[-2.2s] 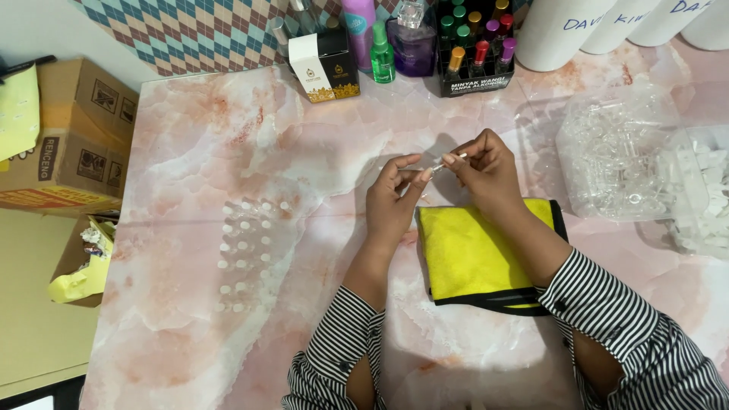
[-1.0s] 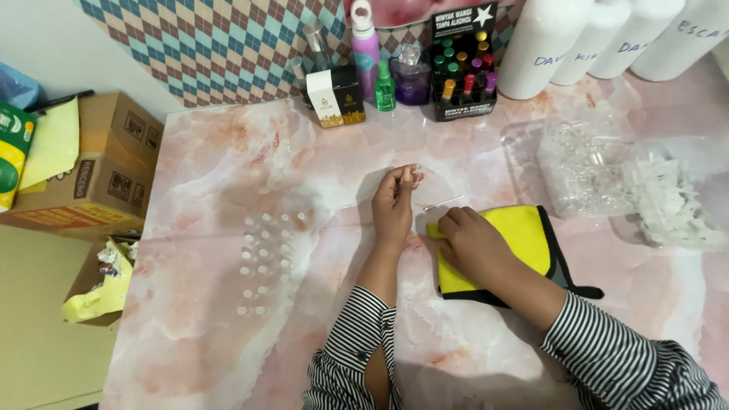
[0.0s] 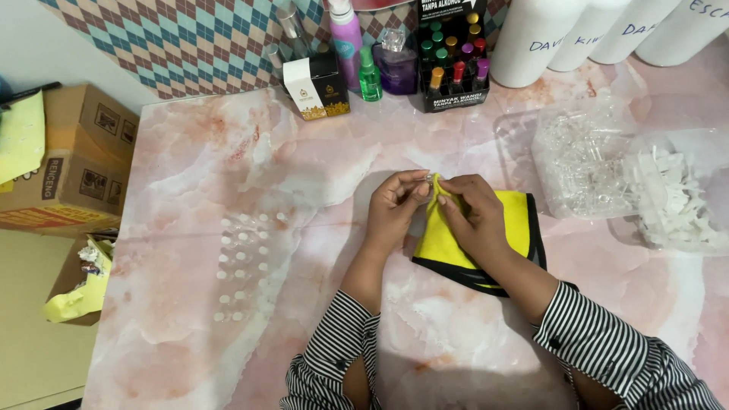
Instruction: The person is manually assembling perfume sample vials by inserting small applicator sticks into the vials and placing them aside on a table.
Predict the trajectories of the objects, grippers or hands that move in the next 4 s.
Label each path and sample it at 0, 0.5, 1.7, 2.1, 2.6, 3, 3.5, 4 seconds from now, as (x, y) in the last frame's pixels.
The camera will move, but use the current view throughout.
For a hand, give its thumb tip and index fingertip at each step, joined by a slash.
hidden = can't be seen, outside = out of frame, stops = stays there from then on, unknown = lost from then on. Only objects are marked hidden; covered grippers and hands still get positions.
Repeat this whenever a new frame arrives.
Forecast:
left hand: (428, 184)/(426, 170) (411, 177)/(416, 168) (424, 183)/(427, 170) (437, 196)/(432, 179) (416, 178)/(424, 168) (441, 199)/(435, 177) (418, 180)/(420, 164) (433, 190)/(434, 175)
right hand: (442, 196)/(441, 185) (433, 208)/(430, 200) (442, 202)/(436, 191) (443, 198)/(439, 189) (442, 202)/(440, 192) (446, 199)/(441, 189) (436, 207)/(434, 198) (444, 201)/(439, 195)

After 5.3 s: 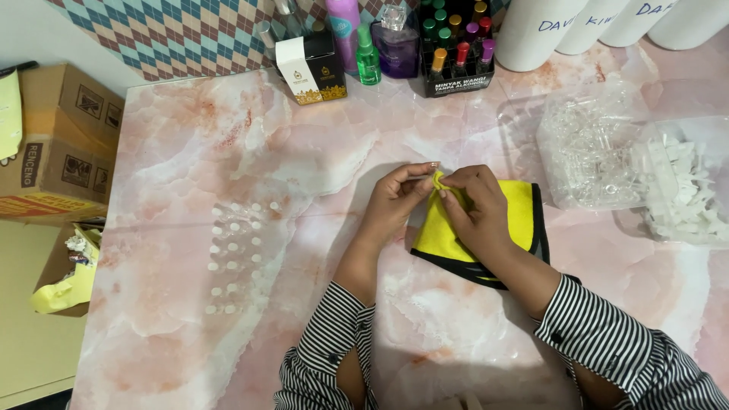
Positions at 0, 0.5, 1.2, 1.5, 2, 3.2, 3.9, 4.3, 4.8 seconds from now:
small clear sample vial: (432, 174) (426, 170) (430, 177) (426, 172) (416, 165) (429, 171) stops
left hand: (434, 178)/(433, 164) (428, 175)/(427, 158) (440, 185)/(437, 166) (429, 178)/(429, 157) (417, 170)/(420, 149) (429, 175)/(435, 157) (423, 169)/(427, 152) (437, 180)/(436, 159) (433, 173)/(439, 159)

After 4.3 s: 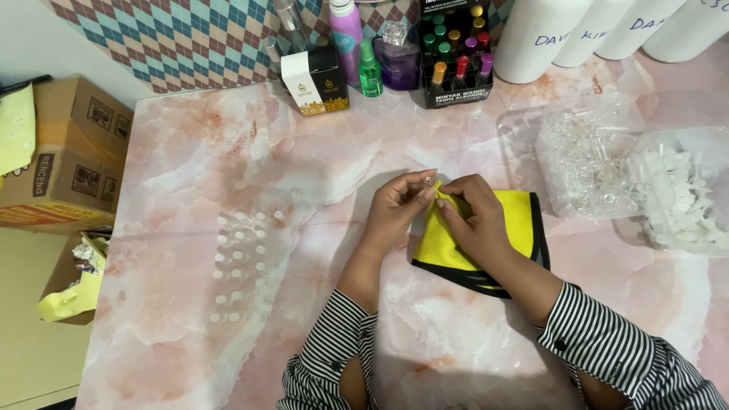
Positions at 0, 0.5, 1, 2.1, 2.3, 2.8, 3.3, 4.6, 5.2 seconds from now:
small clear sample vial: (428, 183) (429, 183) (425, 181) (428, 180) (420, 174) (432, 177) (639, 165) (540, 185) (430, 194)
small white vial cap: hidden hidden hidden hidden hidden hidden hidden (596, 185) (454, 172)
left hand: (437, 190)/(436, 170) (434, 183)/(439, 170) (421, 177)/(429, 166) (431, 185)/(435, 172) (418, 177)/(423, 167) (430, 183)/(431, 167) (638, 174)/(651, 150) (538, 192)/(549, 169) (434, 200)/(422, 185)
right hand: (441, 201)/(441, 191) (442, 199)/(442, 191) (444, 198)/(445, 190) (438, 200)/(441, 190) (418, 213)/(419, 204) (430, 203)/(433, 198) (628, 172)/(634, 164) (593, 190)/(599, 179) (452, 169)/(463, 166)

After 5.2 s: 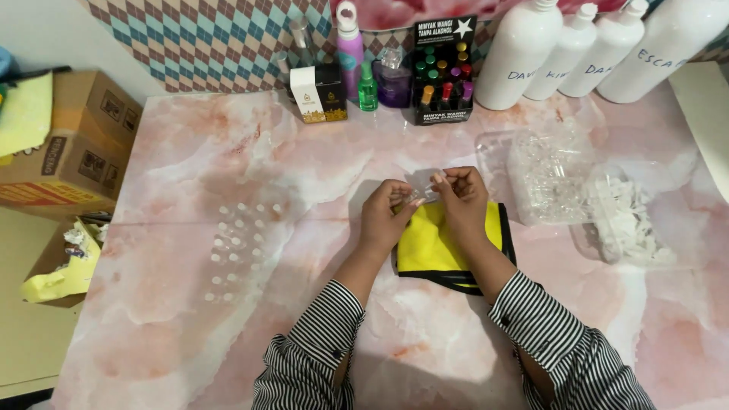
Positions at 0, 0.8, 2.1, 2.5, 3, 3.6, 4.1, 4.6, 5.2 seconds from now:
small clear sample vial: (416, 197) (409, 195) (403, 198) (389, 201) (303, 222) (279, 224) stops
small white vial cap: (437, 179) (422, 189) (412, 190) (394, 192) (299, 217) (275, 221) stops
left hand: (419, 202)/(409, 188) (417, 199)/(412, 188) (412, 202)/(411, 185) (386, 214)/(387, 191) (302, 257)/(284, 234) (294, 252)/(275, 238) (294, 247)/(276, 236) (390, 263)/(381, 234) (445, 230)/(446, 201)
right hand: (436, 175)/(445, 173) (433, 178)/(421, 183) (411, 194)/(419, 184) (398, 197)/(400, 186) (306, 223)/(304, 209) (282, 232)/(281, 219) (295, 219)/(299, 208) (430, 198)/(434, 183) (443, 217)/(440, 207)

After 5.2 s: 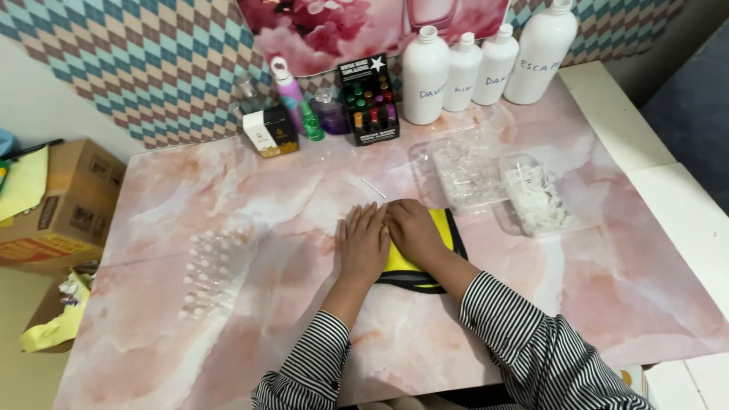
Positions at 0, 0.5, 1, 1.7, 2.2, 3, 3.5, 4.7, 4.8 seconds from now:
left hand: (385, 231)/(384, 206) (458, 193)/(462, 179) (452, 190)/(459, 163) (350, 198)/(341, 186) stops
right hand: (387, 221)/(383, 213) (462, 185)/(455, 163) (466, 167)/(459, 157) (389, 193)/(376, 174) (385, 189)/(379, 180) (370, 183)/(380, 170) (372, 188)/(379, 178) (377, 182)/(386, 179) (379, 180)/(389, 176)

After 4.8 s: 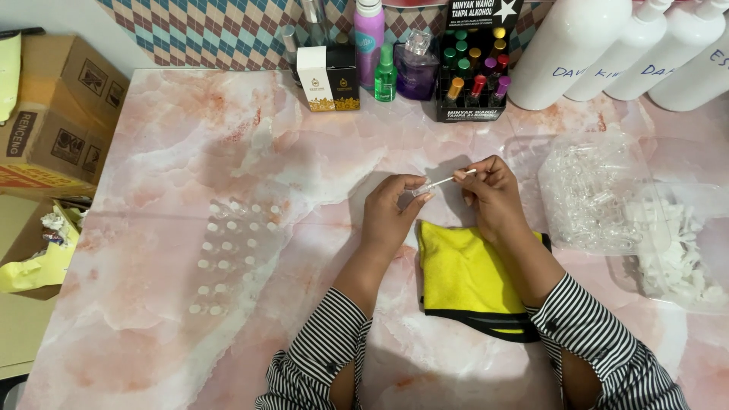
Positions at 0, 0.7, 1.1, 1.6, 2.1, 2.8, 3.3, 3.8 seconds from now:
left hand: (428, 194)/(424, 180) (412, 181)/(427, 178) (434, 194)/(427, 177) (437, 202)/(428, 177) (420, 184)/(427, 172) (433, 199)/(425, 173) stops
right hand: (459, 174)/(472, 172) (447, 179)/(461, 182) (451, 177)/(463, 179) (460, 170)/(473, 176) (452, 175)/(465, 178) (473, 161)/(486, 168) (455, 171)/(468, 176) (471, 160)/(488, 173)

